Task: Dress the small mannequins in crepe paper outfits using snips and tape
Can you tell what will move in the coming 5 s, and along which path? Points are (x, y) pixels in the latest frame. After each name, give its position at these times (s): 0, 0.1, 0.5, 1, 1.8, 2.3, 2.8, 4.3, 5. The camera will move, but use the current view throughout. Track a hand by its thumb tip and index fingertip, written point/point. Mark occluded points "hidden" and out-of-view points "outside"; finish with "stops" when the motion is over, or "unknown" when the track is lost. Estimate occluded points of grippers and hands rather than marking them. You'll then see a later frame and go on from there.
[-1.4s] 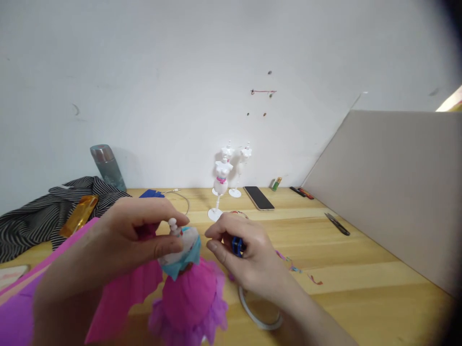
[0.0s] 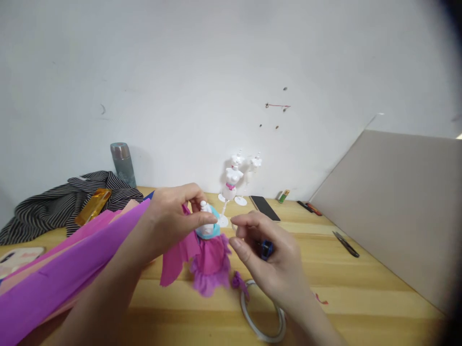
mannequin in teal and pink crepe dress: (209, 245) (210, 241) (205, 237) (201, 221) (199, 177) (200, 179) (202, 177) (199, 179) (199, 173)
pleated pink crepe paper piece: (177, 258) (181, 258) (183, 253) (143, 232) (98, 232) (105, 234) (104, 235) hidden hidden
blue thread snips: (266, 249) (261, 248) (234, 219) (223, 182) (211, 147) (207, 148) (209, 149) hidden (203, 223)
left hand: (212, 214)/(201, 213) (213, 212)/(197, 213) (213, 208)/(198, 213) (160, 175)/(165, 183) (107, 167)/(115, 179) (117, 167)/(124, 180) (117, 168)/(123, 181) unknown
right hand: (231, 236)/(231, 229) (227, 238)/(229, 230) (206, 216)/(212, 215) (205, 187)/(209, 187) (200, 154)/(201, 151) (198, 153)/(201, 149) (200, 154)/(202, 150) (186, 206)/(189, 203) (199, 227)/(201, 222)

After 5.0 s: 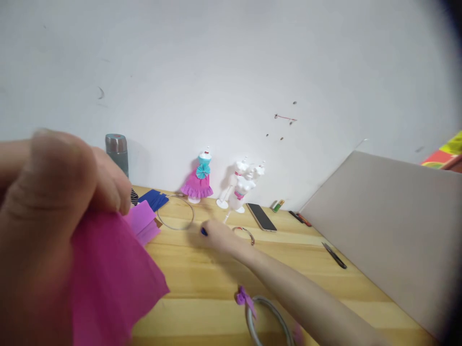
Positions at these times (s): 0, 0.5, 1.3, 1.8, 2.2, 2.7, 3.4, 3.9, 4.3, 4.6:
white mannequin with pink and teal waistband: (239, 196) (236, 194) (231, 319) outside (228, 344) outside outside outside outside outside
blue thread snips: (204, 231) (230, 213) outside outside outside outside (264, 310) outside (262, 332) outside
right hand: (200, 235)/(202, 230) (216, 214)/(218, 210) outside outside outside outside (258, 324)/(254, 330) (280, 312)/(255, 327) (243, 330)/(242, 344) outside

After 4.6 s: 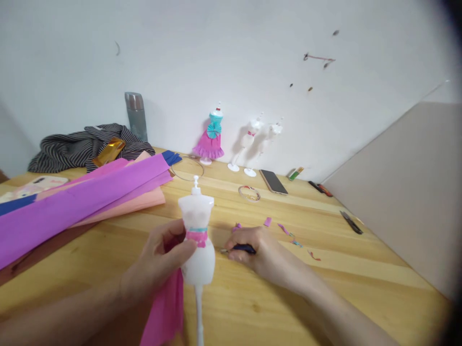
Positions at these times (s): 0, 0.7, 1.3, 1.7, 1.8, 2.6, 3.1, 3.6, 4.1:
white mannequin with pink and teal waistband: (198, 255) (217, 274) (231, 293) (232, 295) (228, 293) (225, 285) (231, 282) stops
pleated pink crepe paper piece: (166, 308) (185, 325) (200, 340) (198, 342) (195, 341) (189, 318) (188, 319) (200, 284) (214, 274)
blue thread snips: (242, 249) (239, 239) (235, 251) stops
small flat purple crepe strip: (268, 222) (268, 222) (268, 222) (268, 222) (267, 221) (265, 217) (255, 221) (244, 224) (252, 218)
left hand: (199, 244)/(203, 248) (211, 264)/(209, 268) (226, 291)/(220, 297) (228, 292)/(220, 301) (225, 287)/(215, 299) (212, 268)/(203, 292) (211, 267)/(194, 284) (235, 236)/(231, 247) (237, 233)/(232, 242)
right hand: (232, 254)/(228, 260) (228, 246)/(219, 235) (223, 238)/(224, 238) (224, 230)/(227, 240) (233, 219)/(234, 227) (262, 214)/(267, 221) (248, 223)/(256, 229) (239, 227)/(246, 233) (249, 223)/(258, 231)

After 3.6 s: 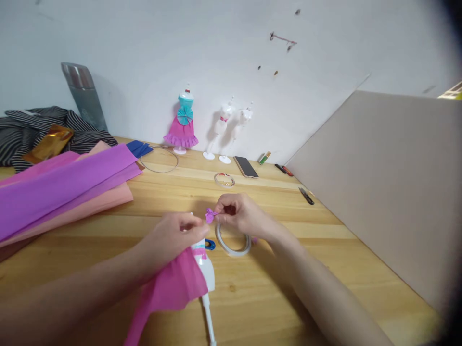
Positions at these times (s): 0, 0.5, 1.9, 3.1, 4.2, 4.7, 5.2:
pleated pink crepe paper piece: (173, 285) (188, 271) (184, 262) (185, 260) (177, 257) (177, 260) (181, 255)
blue thread snips: (207, 244) (207, 244) (207, 244) (207, 244) (238, 175) (221, 195) (228, 190)
crumpled purple crepe strip: (210, 215) (212, 216) hidden (258, 215) (258, 215) (258, 215) hidden
small flat purple crepe strip: (218, 212) (225, 204) (205, 210) (203, 210) (203, 207) (202, 211) (200, 210)
left hand: (208, 226)/(206, 238) (211, 223)/(207, 233) (207, 217)/(203, 224) (207, 214)/(198, 220) (204, 211)/(200, 218) (210, 218)/(208, 206) (208, 208)/(199, 222)
right hand: (214, 216)/(221, 220) (222, 211)/(231, 217) (212, 206)/(214, 210) (210, 204)/(214, 213) (232, 191)/(230, 193) (207, 209)/(216, 217) (226, 191)/(214, 199)

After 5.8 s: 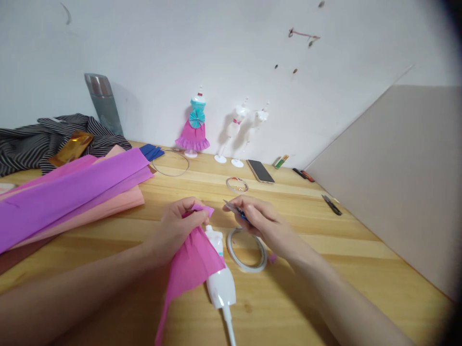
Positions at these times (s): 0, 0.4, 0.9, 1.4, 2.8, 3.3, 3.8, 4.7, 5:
pleated pink crepe paper piece: (192, 262) (192, 261) (193, 265) (194, 271) (195, 279) (195, 279) (191, 281) (189, 284) (189, 278)
blue thread snips: (238, 211) (234, 207) (236, 220) (233, 219) (227, 225) (224, 222) (240, 209) (255, 197) (243, 207)
small flat purple crepe strip: (205, 210) (203, 209) (207, 211) (210, 217) (212, 225) (211, 224) (215, 228) (219, 231) (217, 224)
left hand: (209, 214)/(207, 223) (209, 208)/(205, 221) (211, 212)/(208, 223) (214, 220)/(213, 227) (217, 228)/(213, 236) (218, 228)/(214, 238) (220, 233)/(216, 241) (222, 232)/(219, 250) (218, 223)/(217, 245)
right hand: (240, 206)/(229, 214) (236, 211)/(232, 220) (227, 225)/(229, 231) (223, 227)/(228, 232) (222, 231)/(228, 241) (220, 229)/(226, 238) (227, 218)/(222, 213) (246, 194)/(248, 200) (229, 212)/(232, 221)

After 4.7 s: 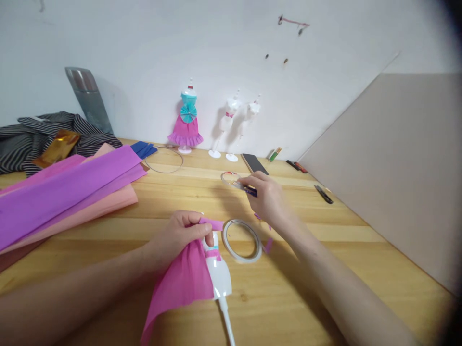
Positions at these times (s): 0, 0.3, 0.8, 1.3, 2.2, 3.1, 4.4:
pleated pink crepe paper piece: (183, 279) (183, 273) (186, 272) (185, 270) (185, 266) (188, 262) (189, 269)
blue thread snips: (248, 189) (236, 200) (230, 207) (229, 206) (230, 204) (228, 202) (223, 210)
small flat purple crepe strip: (213, 225) (211, 218) (207, 215) (211, 220) (210, 215) (208, 212) (203, 214)
left hand: (215, 226)/(213, 244) (211, 218)/(211, 239) (211, 214)/(211, 237) (212, 220)/(207, 231) (207, 215)/(204, 232) (202, 206)/(209, 223) (207, 213)/(207, 226)
right hand: (240, 187)/(241, 193) (222, 206)/(225, 214) (210, 216)/(220, 221) (215, 218)/(223, 222) (214, 214)/(223, 220) (213, 210)/(220, 222) (208, 219)/(219, 228)

